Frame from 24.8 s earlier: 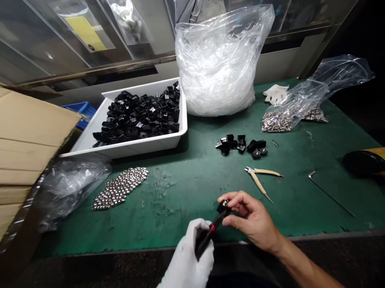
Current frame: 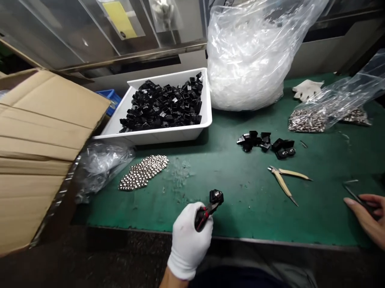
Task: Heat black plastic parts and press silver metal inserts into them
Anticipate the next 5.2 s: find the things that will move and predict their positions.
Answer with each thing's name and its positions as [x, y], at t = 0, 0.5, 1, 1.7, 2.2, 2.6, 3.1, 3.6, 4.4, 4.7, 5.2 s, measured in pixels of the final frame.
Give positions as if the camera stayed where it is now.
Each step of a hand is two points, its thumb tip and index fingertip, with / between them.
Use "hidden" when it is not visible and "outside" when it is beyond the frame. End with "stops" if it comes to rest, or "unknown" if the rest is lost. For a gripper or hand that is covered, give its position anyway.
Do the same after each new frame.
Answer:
red and black handled pliers: [206, 214] [205, 219] [209, 214] [211, 215] [216, 216] [219, 218] [218, 218] [217, 215] [209, 210] [211, 213] [211, 219]
black plastic part with metal insert: [217, 197] [218, 205] [224, 202] [226, 203] [230, 201] [230, 199] [227, 198] [222, 193] [210, 186] [213, 190] [218, 199]
L-shaped metal hex key: hidden hidden [286, 202] [247, 208] [246, 208] [248, 208] [246, 207] [239, 202] [223, 198] [228, 201] [241, 210]
left hand: [207, 214]/[207, 215] [204, 220]/[205, 212] [206, 215]/[208, 209] [209, 214]/[209, 210] [213, 217]/[213, 212] [217, 217]/[217, 219] [219, 218]/[218, 227] [219, 217]/[219, 224] [218, 212]/[217, 222] [217, 214]/[217, 220] [209, 219]/[210, 223]

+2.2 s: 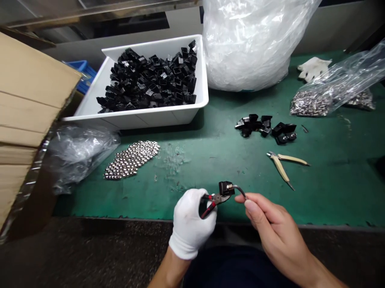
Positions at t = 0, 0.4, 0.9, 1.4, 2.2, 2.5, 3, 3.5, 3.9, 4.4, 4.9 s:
red and black handled pliers: [211, 203] [214, 205] [214, 206] [213, 202] [205, 198] [206, 201] [206, 206] [207, 206] [209, 205] [213, 206] [212, 206]
black plastic part with metal insert: [226, 188] [226, 186] [223, 186] [218, 180] [205, 174] [208, 178] [213, 186] [213, 184] [216, 184] [226, 190] [229, 197]
L-shaped metal hex key: [244, 196] [247, 195] [245, 195] [237, 190] [220, 186] [225, 189] [239, 198] [237, 196] [237, 195] [250, 199] [253, 201]
left hand: [208, 205]/[208, 199] [213, 205]/[213, 206] [215, 206]/[214, 214] [215, 204]/[215, 211] [214, 200]/[213, 209] [213, 202]/[212, 207] [204, 207]/[205, 210] stops
right hand: [246, 208]/[236, 198] [252, 201]/[241, 212] [251, 198]/[240, 213] [242, 196]/[228, 204] [227, 191]/[216, 188] [231, 196]/[218, 193] [243, 203]/[228, 207] [240, 204]/[228, 206] [241, 202]/[229, 207] [254, 206]/[245, 214] [256, 206]/[260, 219]

